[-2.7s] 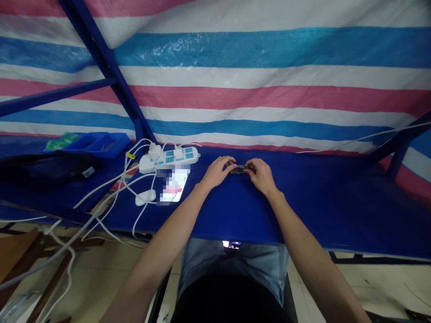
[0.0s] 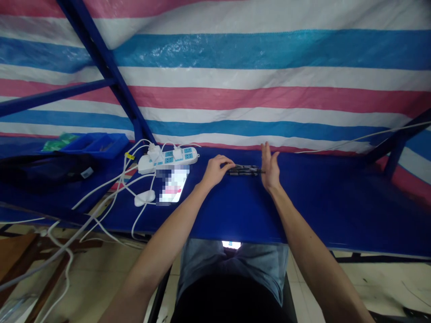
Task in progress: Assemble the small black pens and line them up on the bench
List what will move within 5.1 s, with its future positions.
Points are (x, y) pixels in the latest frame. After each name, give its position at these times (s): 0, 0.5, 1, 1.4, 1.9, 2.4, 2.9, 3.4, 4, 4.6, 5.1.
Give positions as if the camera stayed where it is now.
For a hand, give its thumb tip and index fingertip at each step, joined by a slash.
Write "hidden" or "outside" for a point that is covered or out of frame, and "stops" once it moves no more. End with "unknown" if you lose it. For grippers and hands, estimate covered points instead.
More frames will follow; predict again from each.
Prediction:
black pen: (245, 166) (240, 157) hidden hidden hidden hidden hidden hidden hidden hidden hidden
left hand: (233, 161)/(233, 163) (228, 154)/(229, 154) (230, 161)/(232, 162) (233, 162)/(236, 160) (240, 173)/(244, 165) (242, 172)/(245, 161) (236, 165)/(234, 173) (235, 163)/(231, 173) (232, 162)/(233, 162) (232, 160)/(231, 169) (230, 158)/(226, 171)
right hand: (276, 154)/(266, 139) (286, 150)/(273, 148) (248, 168)/(248, 168) (243, 178)/(243, 175) (244, 174)/(242, 171) (248, 168)/(245, 169) (243, 170)/(240, 171) (243, 168)/(238, 168) (246, 165)/(242, 165) stops

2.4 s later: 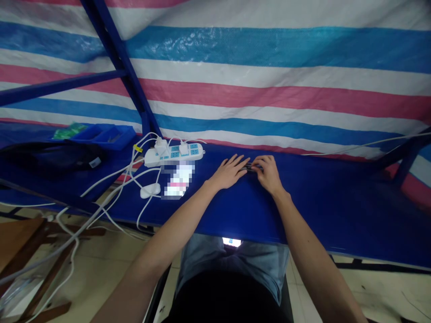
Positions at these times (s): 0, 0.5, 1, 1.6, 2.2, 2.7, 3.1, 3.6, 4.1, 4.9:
left hand: (246, 171)/(251, 159) (241, 163)/(239, 171) (241, 160)/(236, 170) (238, 159)/(239, 160) (238, 158)/(235, 167) (235, 156)/(231, 168) (226, 151)/(228, 154) (225, 151)/(227, 155) (223, 150)/(226, 154) (238, 159)/(233, 169)

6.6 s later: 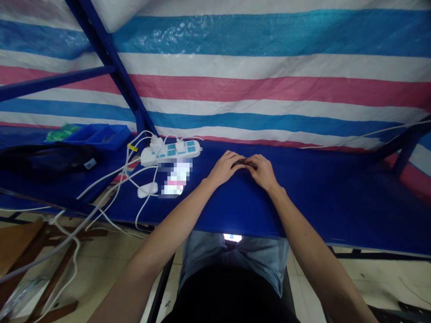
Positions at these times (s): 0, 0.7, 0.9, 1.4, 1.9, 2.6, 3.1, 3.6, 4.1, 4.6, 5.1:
left hand: (245, 165)/(248, 160) (239, 163)/(242, 159) (237, 157)/(239, 155) (240, 164)/(240, 158) (239, 161)/(238, 163) (239, 161)/(238, 162) (238, 161)/(239, 163) (234, 155)/(235, 155) stops
right hand: (247, 165)/(243, 165) (247, 163)/(245, 164) (248, 162)/(246, 162) (248, 162)/(246, 164) (249, 162)/(247, 163) (247, 162)/(246, 165) (248, 162)/(247, 164) (270, 145)/(257, 153) (271, 145)/(262, 154) (259, 149)/(261, 150) (256, 152)/(255, 153)

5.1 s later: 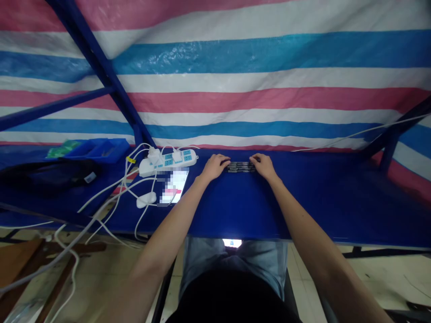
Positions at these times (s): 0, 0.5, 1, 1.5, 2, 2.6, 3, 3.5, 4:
left hand: (229, 161)/(231, 159) (234, 152)/(235, 148) (234, 174)/(235, 171) (230, 166)/(230, 169) (226, 164)/(228, 163) (226, 164)/(227, 168) stops
right hand: (250, 158)/(249, 159) (253, 151)/(248, 152) (240, 171)/(240, 173) (239, 170)/(236, 171) (239, 169)/(236, 167) stops

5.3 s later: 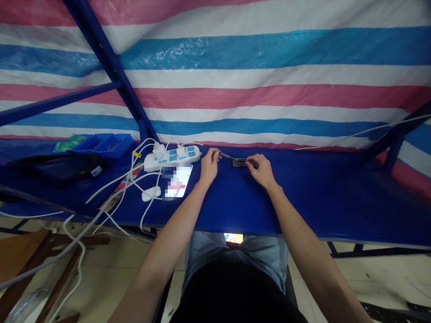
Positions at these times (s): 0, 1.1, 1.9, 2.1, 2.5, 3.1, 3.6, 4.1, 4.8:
black pen: (228, 156) hidden hidden hidden hidden (239, 157) (240, 158) (243, 151) hidden
left hand: (217, 152)/(221, 153) (231, 160)/(230, 167) (233, 164)/(231, 166) (233, 164)/(231, 163) (231, 162)/(231, 165) (226, 156)/(227, 159) (226, 156)/(227, 159) (234, 151)/(235, 152) (234, 155)/(236, 152)
right hand: (248, 163)/(245, 163) (243, 166)/(241, 166) (243, 165)/(241, 166) (243, 165)/(241, 166) (240, 164)/(240, 167) (265, 145)/(249, 154) (260, 147)/(249, 157) (253, 151)/(254, 152) (249, 158)/(249, 158)

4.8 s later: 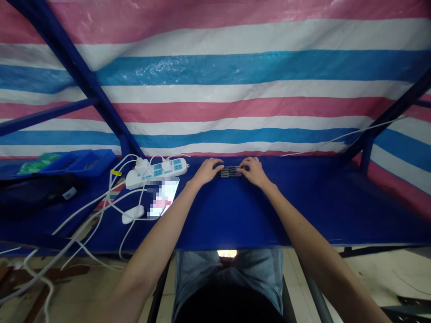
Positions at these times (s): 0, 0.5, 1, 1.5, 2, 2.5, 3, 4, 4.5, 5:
left hand: (223, 166)/(224, 163) (224, 176)/(225, 173) (220, 169)/(219, 180) (221, 170)/(219, 179) (219, 169)/(219, 177) (221, 170)/(221, 177) (216, 166)/(215, 176) (225, 174)/(225, 175) (226, 179)/(225, 174) (226, 175)/(227, 179)
right hand: (238, 169)/(238, 169) (236, 172)/(235, 175) (232, 175)/(226, 174) (232, 175)/(228, 174) (231, 176)/(228, 174) (233, 175)/(230, 174) (237, 171)/(234, 171) (234, 175)/(233, 175) stops

